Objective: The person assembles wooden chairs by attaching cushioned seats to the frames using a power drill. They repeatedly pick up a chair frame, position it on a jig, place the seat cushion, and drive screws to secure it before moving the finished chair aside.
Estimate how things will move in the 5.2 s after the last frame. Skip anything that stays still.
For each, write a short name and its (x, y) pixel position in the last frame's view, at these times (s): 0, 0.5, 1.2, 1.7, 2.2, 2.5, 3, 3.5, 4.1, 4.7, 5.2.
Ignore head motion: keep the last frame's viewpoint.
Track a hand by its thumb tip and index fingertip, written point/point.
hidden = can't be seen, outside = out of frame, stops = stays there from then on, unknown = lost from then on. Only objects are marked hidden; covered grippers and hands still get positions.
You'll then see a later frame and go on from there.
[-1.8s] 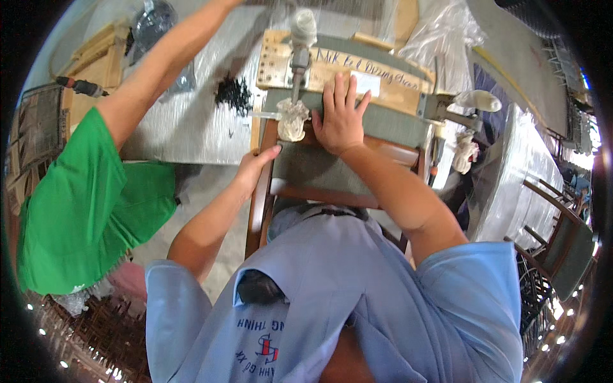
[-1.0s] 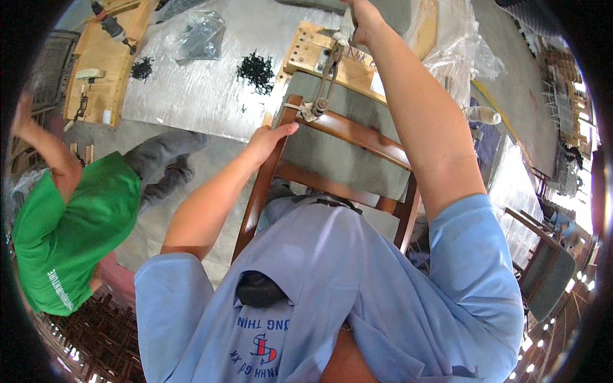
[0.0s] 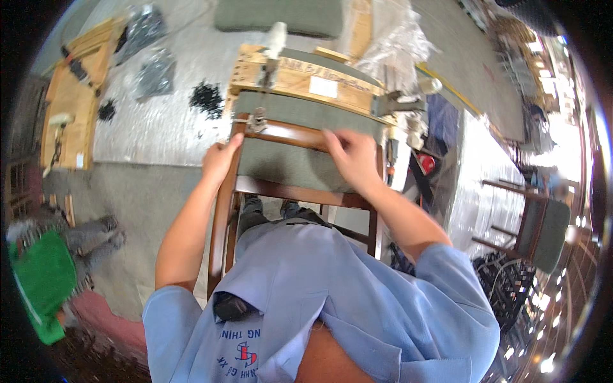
power screwdriver with long bit: (392, 153) (392, 153) (392, 153) (392, 153) (392, 153) (392, 153) (392, 153) (392, 153) (392, 153) (392, 152) (413, 240)
toggle clamp with white-wrapped handle: (412, 101) (412, 101) (412, 101) (361, 94) (384, 104) (395, 107) stops
left hand: (243, 136)/(236, 146) (358, 137)/(354, 131) (402, 109)/(392, 88) (385, 65)/(373, 66) (394, 83)/(379, 69) (218, 86)/(218, 86) (212, 137)/(205, 136) (210, 124)/(210, 121) (212, 120)/(206, 127) (192, 150)/(198, 154) (320, 222)/(315, 227)
right hand: (325, 131)/(334, 133) (359, 177)/(357, 180) (358, 180)/(362, 184) (352, 177)/(354, 184) (359, 179)/(363, 182) (364, 176)/(366, 175) (373, 179)/(379, 174) (369, 176)/(368, 177) (380, 164)/(380, 174) (388, 150)/(392, 146) (407, 234)/(410, 226)

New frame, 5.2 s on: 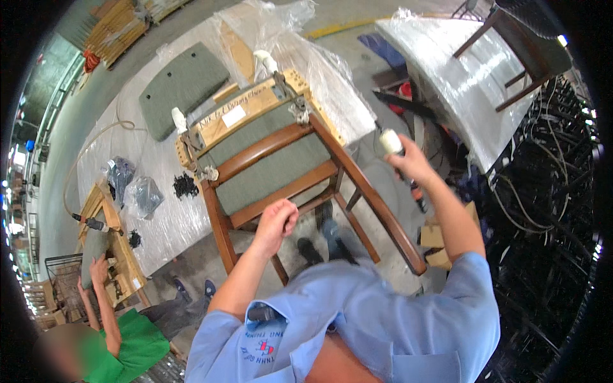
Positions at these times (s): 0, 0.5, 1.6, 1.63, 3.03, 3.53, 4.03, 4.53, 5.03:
power screwdriver with long bit: (397, 155) (353, 138) (364, 160) (365, 159) (342, 278) (340, 278) (353, 234) (352, 227) (354, 223)
small black screws: hidden (265, 233) (269, 224) (266, 222) (271, 202) (271, 198) hidden hidden hidden
left hand: (292, 207)/(292, 214) (280, 226)/(274, 234) (283, 217)/(283, 227) (281, 213)/(281, 223) (269, 197)/(275, 201) (269, 195)/(275, 198) (281, 202)/(283, 206) (284, 205)/(285, 206) (290, 208)/(292, 209)
right hand: (386, 155)/(387, 146) (353, 134)/(351, 138) (372, 153)/(369, 142) (373, 156)/(370, 143) (342, 284)/(338, 282) (347, 285)/(334, 283) (351, 242)/(346, 236) (349, 234)/(344, 231) (356, 232)/(347, 230)

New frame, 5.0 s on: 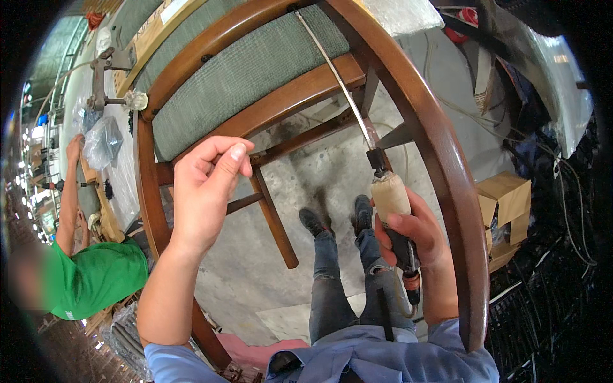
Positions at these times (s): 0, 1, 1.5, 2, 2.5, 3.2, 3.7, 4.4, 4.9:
power screwdriver with long bit: (391, 199) (387, 186) (344, 272) (343, 273) (321, 244) (298, 229) (295, 234) (289, 223) (313, 272)
small black screws: hidden (249, 151) (185, 128) (191, 128) (201, 154) hidden hidden hidden (176, 130)
left hand: (240, 147)/(251, 148) (253, 154)/(258, 140) (172, 118)/(187, 112) (180, 120)/(199, 115) (200, 131)/(212, 119) (209, 142)/(215, 125) (213, 151)/(221, 135) (196, 136)/(215, 142) (167, 122)/(178, 111)
right hand: (390, 215)/(373, 200) (381, 205)/(374, 185) (342, 291)/(335, 266) (338, 291)/(333, 268) (320, 263)/(309, 245) (293, 249)/(286, 228) (289, 253)/(282, 234) (283, 239)/(279, 223) (308, 289)/(308, 271)

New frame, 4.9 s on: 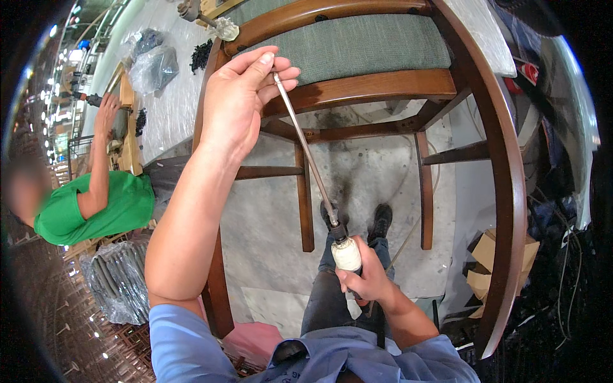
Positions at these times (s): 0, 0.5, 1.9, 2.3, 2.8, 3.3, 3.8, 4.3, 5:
power screwdriver with long bit: (347, 257) (346, 257) (284, 253) (273, 256) (265, 200) (259, 187) (435, 313) (540, 119) hidden
toggle clamp with white-wrapped handle: (193, 11) (193, 11) (193, 11) (193, 11) (193, 11) (193, 11) (193, 11) (193, 11) (228, 4)
left hand: (271, 56)/(279, 53) (273, 53)/(282, 50) (340, 132)/(351, 99) (343, 136)/(350, 104) (351, 157)/(360, 117) (354, 141)/(364, 101) (332, 130)/(341, 96) (345, 122)/(346, 100) outside
right hand: (337, 272)/(341, 254) (337, 273)/(339, 253) (276, 235)/(274, 212) (267, 225)/(265, 213) (263, 233)/(260, 219) (259, 223)/(256, 213) (422, 318)/(425, 306) (523, 125)/(533, 127) outside

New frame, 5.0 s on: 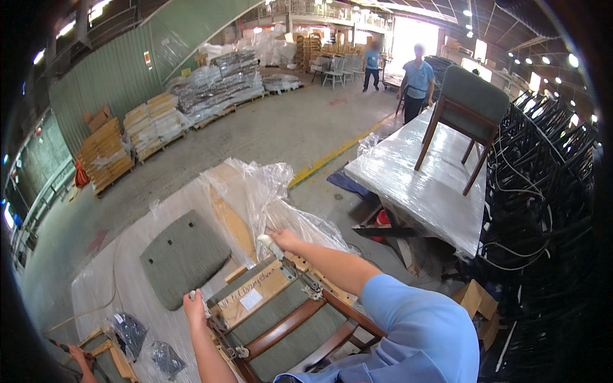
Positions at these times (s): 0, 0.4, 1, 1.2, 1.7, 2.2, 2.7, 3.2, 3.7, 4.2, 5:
wooden chair with green cushions: (292, 340) (292, 340) (289, 333) (285, 332) (301, 343) outside (529, 333) (580, 205) (498, 142) (484, 126) (478, 126)
left hand: (197, 288)/(196, 291) (187, 277)/(195, 285) (206, 344)/(210, 345) (236, 358)/(241, 359) outside outside outside/(441, 382) (519, 199)/(514, 189) (450, 149)/(445, 144) (442, 160)/(435, 154) (422, 357)/(421, 358)
right hand: (274, 236)/(282, 243) (268, 220)/(267, 232) (328, 301)/(338, 295) (330, 311)/(333, 309) (336, 315)/(333, 317) (422, 364)/(422, 363) (533, 322)/(536, 315) (571, 217)/(575, 211) (513, 175)/(517, 173) (495, 152)/(502, 149) (432, 232)/(432, 228)

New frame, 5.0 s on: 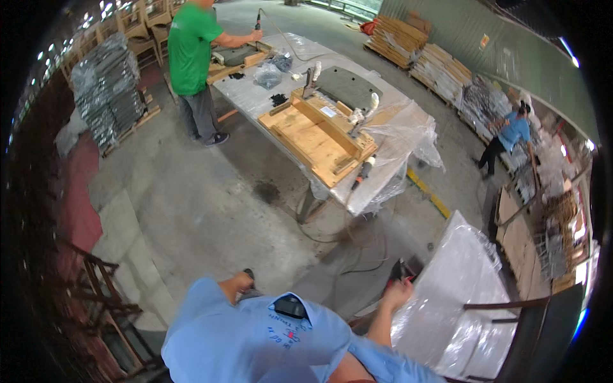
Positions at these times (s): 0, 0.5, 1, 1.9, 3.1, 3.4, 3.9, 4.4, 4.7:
green cushion with three holes: (347, 86) (347, 86) (347, 85) (350, 30) (273, 129) (294, 134) (315, 119) (314, 138) (314, 138)
left hand: (250, 285)/(249, 286) (183, 238)/(185, 240) (210, 187)/(210, 191) (212, 138)/(213, 143) (237, 135)/(242, 137) (233, 127)/(241, 136) (259, 108)/(255, 110) (278, 118)/(277, 119) (277, 157)/(279, 156)
right hand: (400, 290)/(405, 290) (335, 108)/(334, 107) (346, 95)/(341, 102) (359, 46)/(360, 46) (295, 177)/(306, 184) (302, 197)/(307, 199) (326, 169)/(340, 172) (334, 170)/(337, 178) (237, 243)/(239, 248)

